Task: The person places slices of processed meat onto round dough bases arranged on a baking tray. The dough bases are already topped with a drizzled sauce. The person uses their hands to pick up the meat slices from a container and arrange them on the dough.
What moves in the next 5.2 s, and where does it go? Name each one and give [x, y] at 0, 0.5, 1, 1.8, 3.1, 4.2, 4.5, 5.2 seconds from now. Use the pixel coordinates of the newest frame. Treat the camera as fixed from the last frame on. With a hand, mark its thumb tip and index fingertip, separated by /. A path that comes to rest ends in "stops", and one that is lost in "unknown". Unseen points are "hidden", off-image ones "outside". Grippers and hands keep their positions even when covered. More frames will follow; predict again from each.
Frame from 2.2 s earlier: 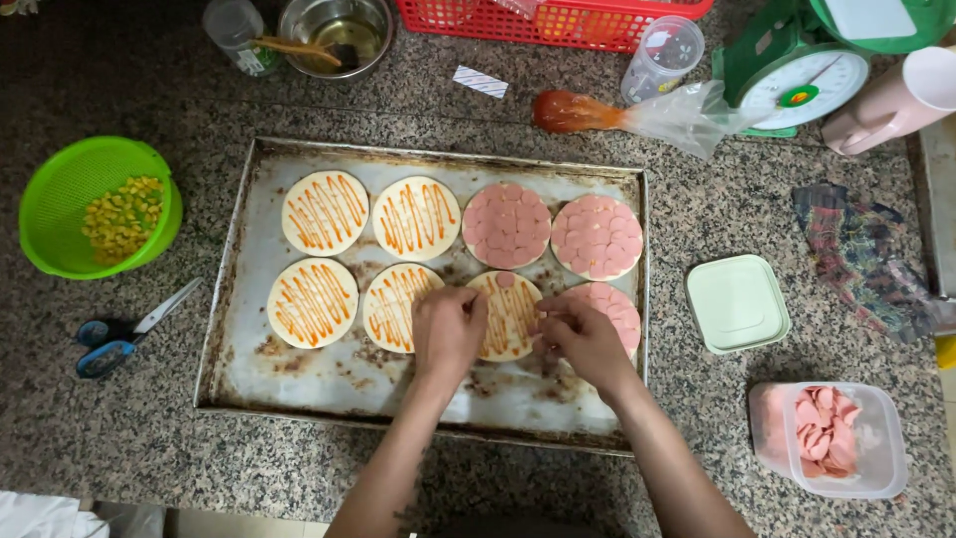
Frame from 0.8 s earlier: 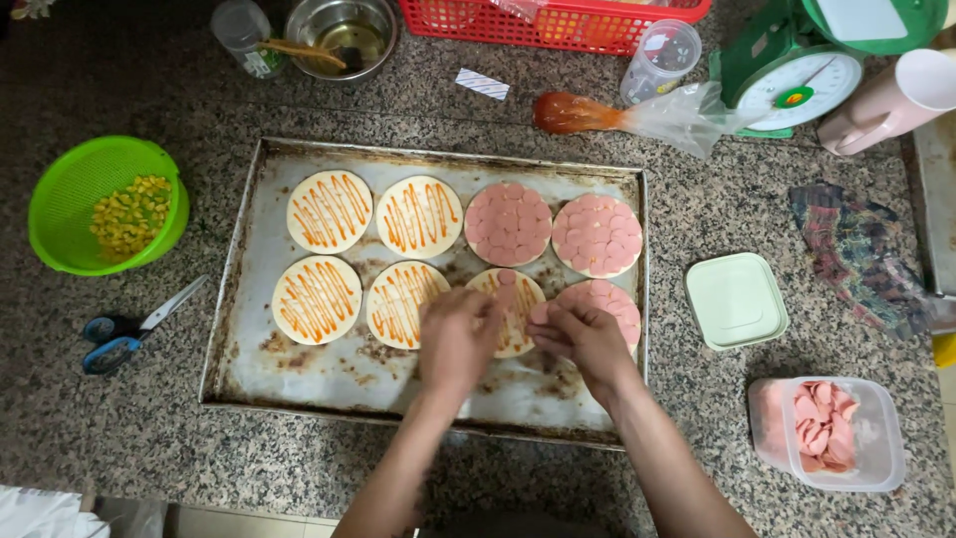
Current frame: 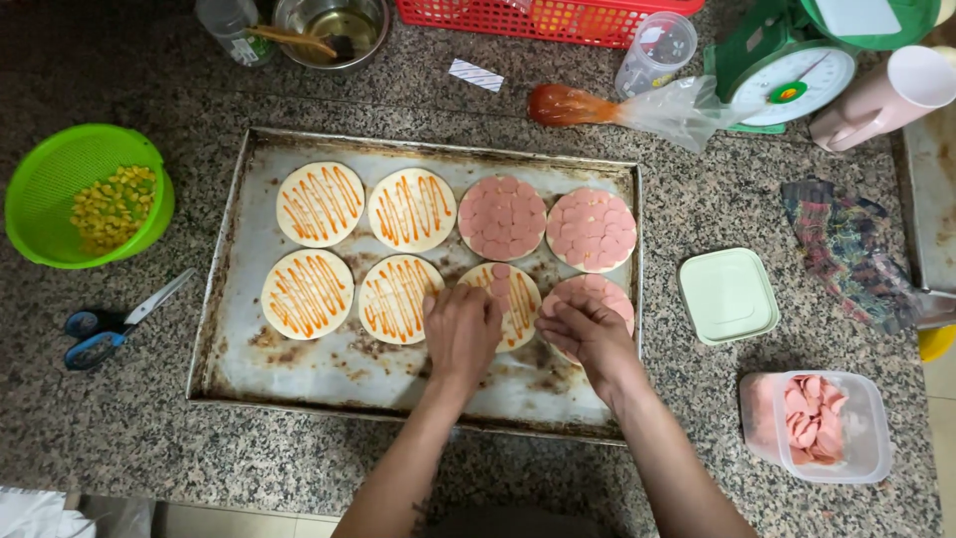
handful of pink meat slices: [553, 314] [540, 312] [528, 324] [546, 327] [789, 406] [804, 417] [681, 403] [568, 371]
round pink meat slice: hidden hidden hidden hidden hidden [784, 402] [672, 398] [482, 343]
left hand: [496, 303]/[485, 311] [500, 303]/[486, 313] [497, 314]/[494, 311] [500, 319]/[485, 329] [725, 437]/[725, 429] [781, 456]/[777, 432] [676, 413]/[674, 407] [483, 349]/[481, 352]
right hand: [556, 306]/[557, 303] [542, 312]/[541, 310] [524, 322]/[520, 315] [541, 318]/[536, 318] [782, 420]/[799, 391] [837, 397]/[793, 388] [687, 402]/[671, 382] [565, 346]/[554, 351]

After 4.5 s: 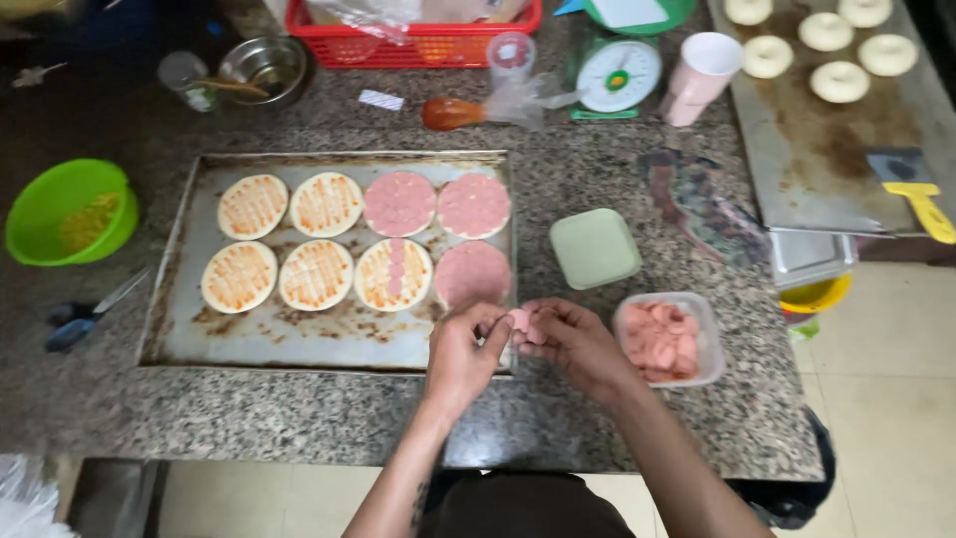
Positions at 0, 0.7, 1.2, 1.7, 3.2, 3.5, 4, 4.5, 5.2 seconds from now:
handful of pink meat slices: [529, 324] [447, 315] [435, 304] [424, 290] [404, 282] [410, 277] [420, 278] stops
round pink meat slice: [517, 318] [378, 301] [391, 300] [391, 298] hidden hidden [390, 298] stops
left hand: [509, 323]/[509, 319] [376, 303]/[378, 309] [385, 300]/[383, 308] [386, 293]/[377, 303] [372, 271]/[373, 266] [387, 268]/[386, 262] [360, 255]/[361, 261] [384, 245]/[374, 253] [383, 241]/[376, 253]
right hand: [530, 321]/[522, 310] [441, 294]/[436, 301] [429, 280]/[429, 290] [426, 266]/[420, 276] [400, 274]/[402, 267] [404, 270]/[407, 262] [413, 266]/[420, 258] [422, 269]/[425, 260] [428, 259]/[427, 253]

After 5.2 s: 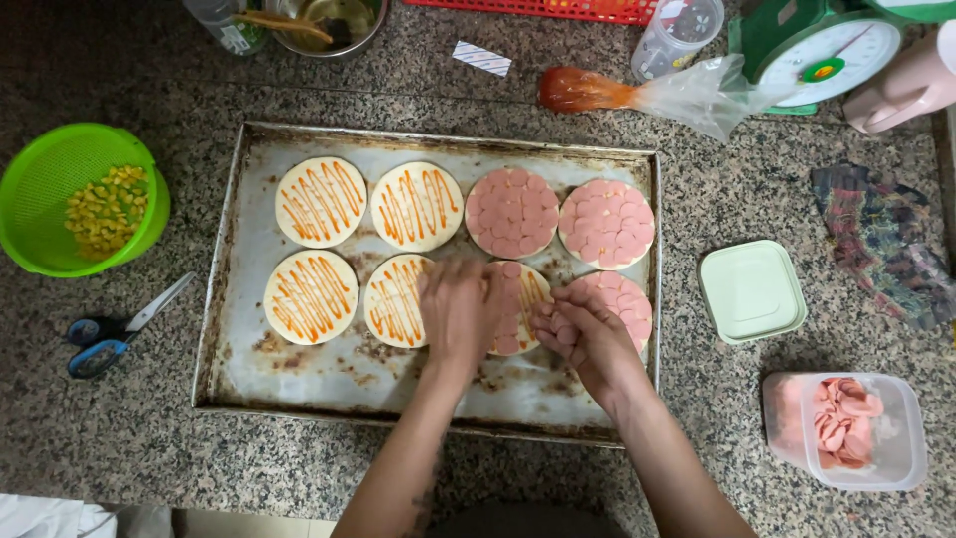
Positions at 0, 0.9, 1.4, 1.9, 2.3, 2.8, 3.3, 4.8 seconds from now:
handful of pink meat slices: [556, 324] [578, 300] [578, 300] [564, 299] [548, 320] [549, 324] [543, 328] [536, 345]
left hand: [498, 271]/[487, 285] [518, 190]/[515, 191] [522, 187]/[516, 189] [562, 295]/[562, 278] [538, 315]/[532, 307] [477, 284]/[473, 288] [481, 281]/[463, 290] [520, 326]/[518, 320]
right hand: [560, 302]/[553, 289] [583, 277]/[567, 269] [578, 282]/[570, 266] [582, 272]/[554, 267] [548, 296]/[538, 289] [558, 300]/[544, 294] [545, 309]/[537, 296] [520, 305]/[521, 320]

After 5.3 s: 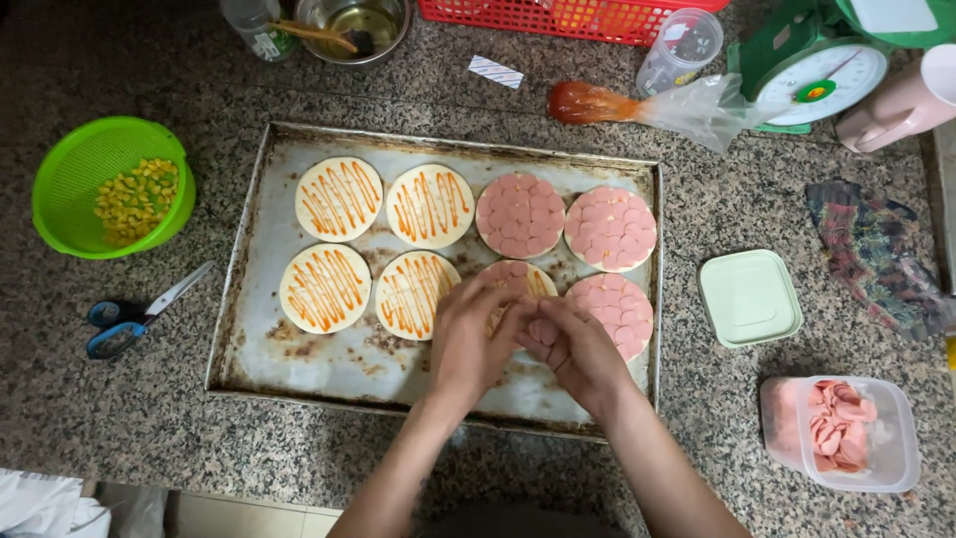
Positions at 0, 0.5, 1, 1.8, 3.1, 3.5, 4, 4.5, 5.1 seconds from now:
left hand: [524, 304]/[523, 298] [519, 319]/[523, 311] [512, 317]/[509, 316] [476, 293]/[467, 294] [509, 332]/[511, 327] [513, 330]/[504, 326] [478, 324]/[477, 327] [478, 317]/[469, 323] [496, 330]/[490, 332]
right hand: [539, 294]/[532, 301] [530, 301]/[527, 312] [539, 297]/[528, 309] [552, 298]/[543, 312] [528, 314]/[527, 319] [517, 324]/[526, 318] [538, 323]/[532, 320] [538, 326]/[530, 322] [525, 327]/[514, 323]

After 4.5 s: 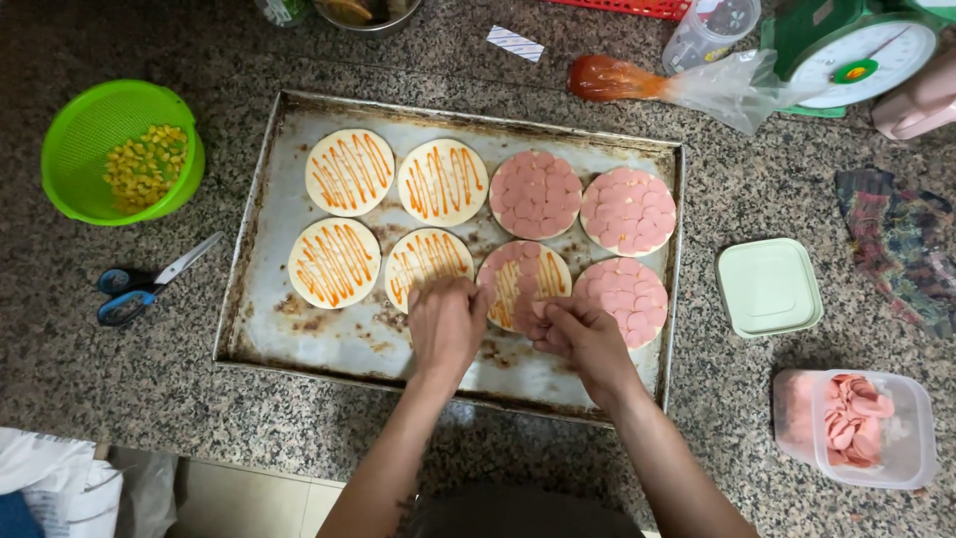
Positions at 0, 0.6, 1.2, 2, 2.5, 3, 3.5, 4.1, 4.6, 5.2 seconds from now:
handful of pink meat slices: [550, 326] [537, 330] [563, 334] [556, 325] [548, 321] [571, 320] [573, 317] [559, 323] [573, 315] [570, 310]
left hand: [487, 297]/[478, 303] [506, 312]/[499, 314] [496, 307]/[485, 316] [558, 338]/[549, 324] [539, 342]/[534, 336] [511, 327]/[504, 323] [503, 317]/[495, 321] [545, 311]/[543, 311] [502, 283]/[492, 285] [513, 266]/[501, 265]
right hand: [548, 309]/[540, 305] [535, 310]/[524, 306] [564, 307]/[549, 304] [555, 309]/[550, 280] [553, 314]/[544, 280] [573, 320]/[572, 290] [576, 308]/[576, 295] [570, 292]/[540, 287] [570, 299]/[567, 293] [572, 304]/[564, 285]

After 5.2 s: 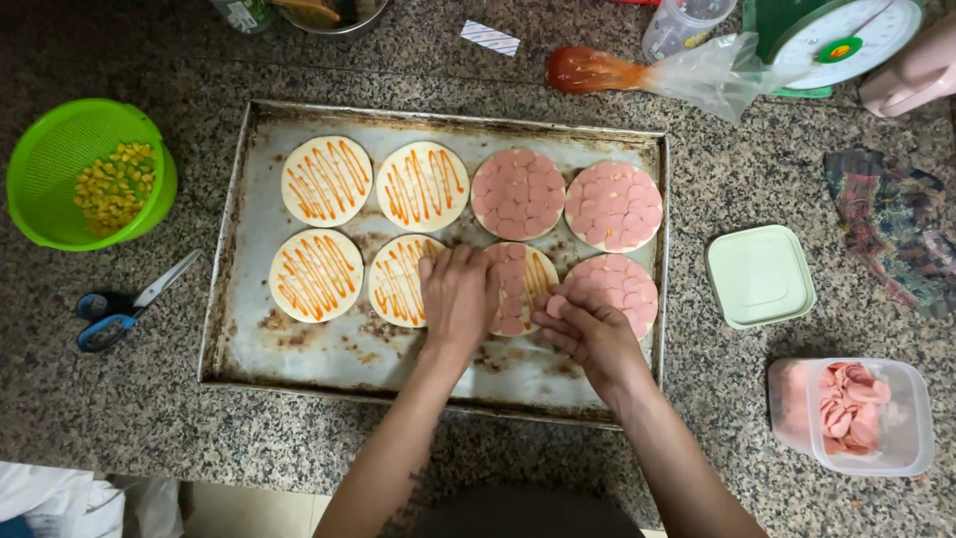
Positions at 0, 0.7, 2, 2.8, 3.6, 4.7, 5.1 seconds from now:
handful of pink meat slices: [559, 312] [545, 313] [553, 309] [546, 322] [537, 316] [527, 322] [523, 323]
left hand: [498, 271]/[486, 271] [538, 304]/[535, 294] [498, 302]/[496, 301] [541, 315]/[529, 308] [523, 308]/[520, 306] [514, 317]/[513, 310] [514, 332]/[506, 322]
right hand: [560, 307]/[551, 287] [546, 298]/[543, 300] [561, 297]/[553, 300] [554, 295]/[538, 301] [534, 301]/[531, 302] [537, 298]/[518, 286] [519, 319]/[517, 301]

